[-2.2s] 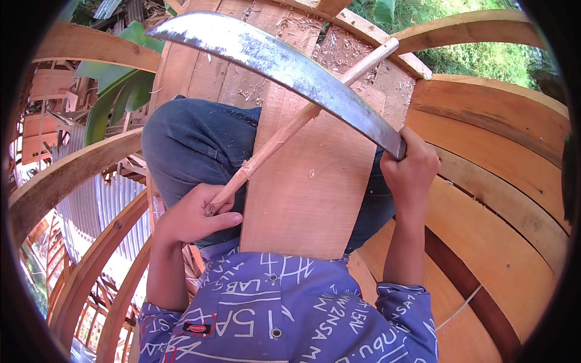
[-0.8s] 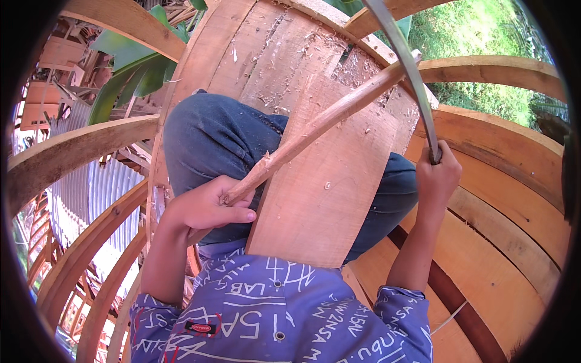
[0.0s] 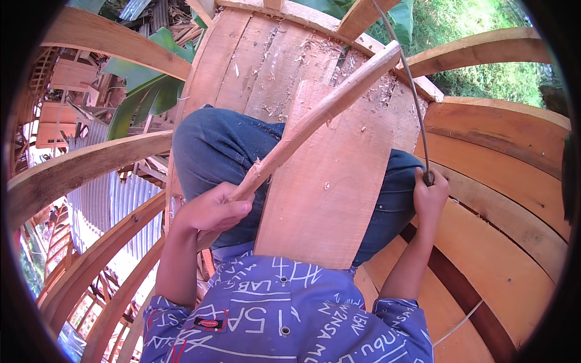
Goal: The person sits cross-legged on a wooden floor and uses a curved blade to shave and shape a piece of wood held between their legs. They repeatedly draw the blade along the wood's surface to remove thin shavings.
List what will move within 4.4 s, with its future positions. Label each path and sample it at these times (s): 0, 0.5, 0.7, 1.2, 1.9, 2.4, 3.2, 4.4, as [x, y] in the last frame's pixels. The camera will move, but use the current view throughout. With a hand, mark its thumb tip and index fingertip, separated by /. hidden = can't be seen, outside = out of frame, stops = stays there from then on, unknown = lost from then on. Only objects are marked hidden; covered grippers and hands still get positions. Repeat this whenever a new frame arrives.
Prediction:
curved steel machete: [414, 93] [409, 129] [410, 132] [405, 129] [431, 129] [271, 136] [300, 112] [309, 118]
carved wooden stick: [307, 125] [290, 121] [284, 118] [277, 136] [290, 144] [303, 131] [294, 150] [298, 149]
left hand: [250, 204]/[233, 214] [234, 184]/[229, 209] [230, 174]/[234, 209] [232, 176]/[236, 210] [253, 183]/[247, 207] [258, 184]/[249, 206] [265, 187]/[254, 207] [262, 192]/[257, 208]
right hand: [420, 168]/[426, 184] [401, 190]/[408, 201] [400, 183]/[406, 189] [403, 185]/[408, 187] [408, 183]/[409, 189] [359, 193]/[369, 191] [372, 191]/[374, 178] [389, 186]/[395, 176]

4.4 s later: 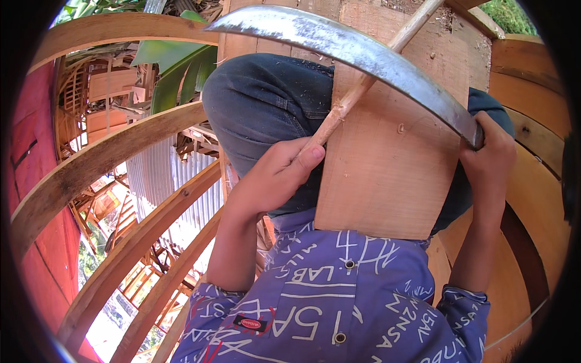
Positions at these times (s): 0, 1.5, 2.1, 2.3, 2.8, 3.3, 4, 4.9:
curved steel machete: [368, 56] [373, 61] [436, 46] [464, 52] [478, 44] [467, 40] [478, 32] [501, 23]
carved wooden stick: [360, 89] [355, 101] [351, 93] [346, 87] [351, 82] [356, 83] [359, 82] [367, 73]
left hand: [321, 144]/[318, 166] [314, 166]/[290, 175] [315, 157]/[290, 174] [311, 153]/[288, 170] [311, 153]/[287, 172] [313, 156]/[292, 173] stops
right hand: [472, 137]/[477, 124] [475, 131]/[482, 130] [488, 129]/[495, 127] [491, 126]/[494, 126] [498, 114]/[502, 116] [490, 111]/[493, 106] [496, 96]/[500, 95] [521, 115]/[523, 123]

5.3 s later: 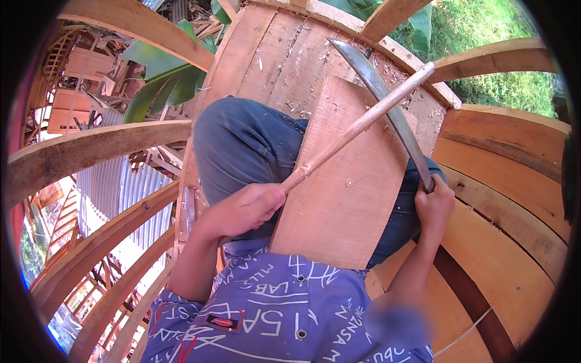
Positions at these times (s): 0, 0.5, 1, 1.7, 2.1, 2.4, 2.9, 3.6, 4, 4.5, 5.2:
curved steel machete: [395, 113] [405, 109] [410, 118] [431, 116] [456, 108] [359, 140] [439, 133] [303, 174] [437, 141] [402, 139] [379, 142]
carved wooden stick: [340, 142] [329, 129] [338, 145] [336, 142] [342, 152] [334, 163] [319, 164] [352, 165] [287, 155] [308, 167] [321, 169]
left hand: [283, 189]/[272, 211] [279, 212]/[260, 201] [285, 205]/[269, 196] [284, 203]/[268, 199] [300, 210]/[293, 205] [298, 218]/[282, 212] [281, 233]/[267, 228] [290, 244]/[279, 229] [250, 233]/[241, 241] [260, 249]/[253, 251] [278, 244]/[267, 240]
right hand: [427, 181]/[430, 184] [426, 176]/[430, 181] [425, 178]/[430, 185] [430, 175]/[434, 183] [435, 178]/[437, 192] [393, 207]/[402, 209] [422, 192]/[427, 200] [403, 200]/[414, 211] [442, 194]/[446, 195] [426, 203]/[433, 201] [410, 217]/[417, 216]

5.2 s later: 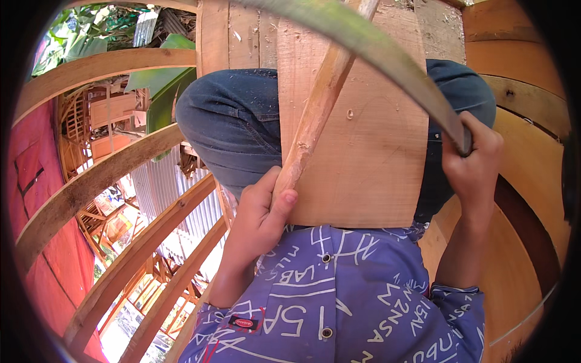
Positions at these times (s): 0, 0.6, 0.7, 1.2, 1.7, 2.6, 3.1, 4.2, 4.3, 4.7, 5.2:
curved steel machete: [377, 50] [299, 126] [304, 126] [331, 51] [312, 93] [322, 80] [324, 99] [321, 122] [323, 123] [318, 107] [332, 73]
carved wooden stick: [323, 98] [336, 88] [344, 88] [321, 91] [328, 66] [326, 116] [354, 76] [347, 91] [344, 93] [343, 81] [328, 109]
left hand: [294, 190]/[292, 191] [295, 193]/[289, 192] [295, 194]/[291, 192] [289, 175]/[289, 190] [284, 184]/[283, 198] [297, 187]/[301, 191] [302, 188]/[306, 185] [301, 195]/[304, 183] [300, 194]/[301, 182] [301, 185]/[303, 186] [303, 186]/[308, 183]
right hand: [448, 130]/[458, 127] [429, 147]/[438, 138] [432, 140]/[441, 135] [442, 132]/[449, 124] [437, 141]/[443, 131] [443, 140]/[448, 134] [449, 150]/[456, 138] [444, 134]/[455, 139] [444, 138]/[454, 139] [446, 149]/[448, 135] [441, 146]/[445, 139]

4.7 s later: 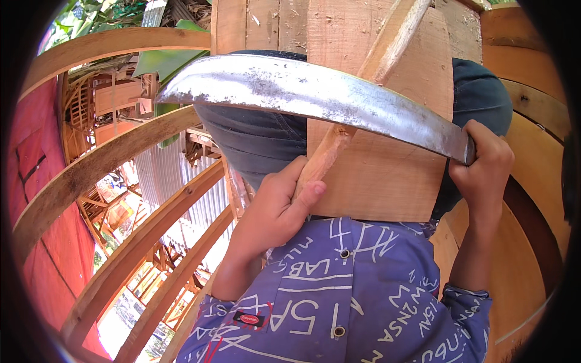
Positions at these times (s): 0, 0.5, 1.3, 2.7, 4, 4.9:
curved steel machete: [340, 98] [356, 64] [459, 59] [466, 47] [468, 44] [351, 69]
carved wooden stick: [372, 73] [355, 101] [327, 89] [338, 70] [336, 67] [348, 96]
left hand: [324, 180]/[322, 180] [326, 181]/[327, 178] [301, 172]/[297, 181] [312, 137]/[292, 135] [319, 144]/[297, 133] [323, 151]/[323, 153]
right hand: [467, 152]/[471, 138] [463, 148]/[467, 142] [475, 120]/[484, 133] [483, 128]/[490, 134] [483, 121]/[487, 130] [437, 137]/[443, 125]

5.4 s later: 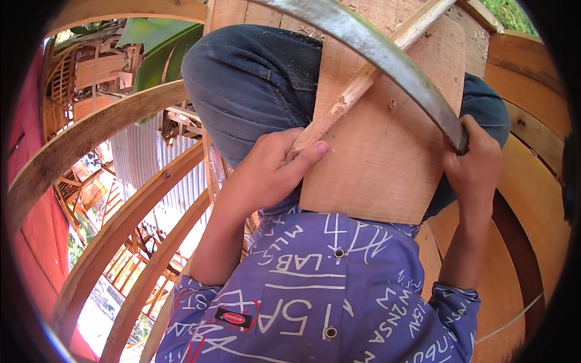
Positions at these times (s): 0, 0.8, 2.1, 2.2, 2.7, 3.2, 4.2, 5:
curved steel machete: [386, 56] [436, 50] [478, 45] [475, 46] [405, 53] [361, 58] [414, 52] [433, 52]
carved wooden stick: [363, 80] [369, 79] [371, 78] [370, 78] [367, 79] [352, 89] [363, 71] [364, 72]
left hand: [324, 143]/[315, 151] [330, 142]/[320, 150] [331, 140]/[319, 146] [331, 140]/[318, 147] [330, 141]/[317, 147] [325, 136]/[318, 149] [325, 129]/[318, 150] [328, 130]/[320, 151]
right hand: [452, 141]/[460, 127] [469, 126]/[477, 126] [492, 118]/[499, 129] [489, 120]/[496, 132] [468, 128]/[475, 131] [454, 138]/[456, 122] [458, 135]/[461, 122] [467, 130]/[472, 128]

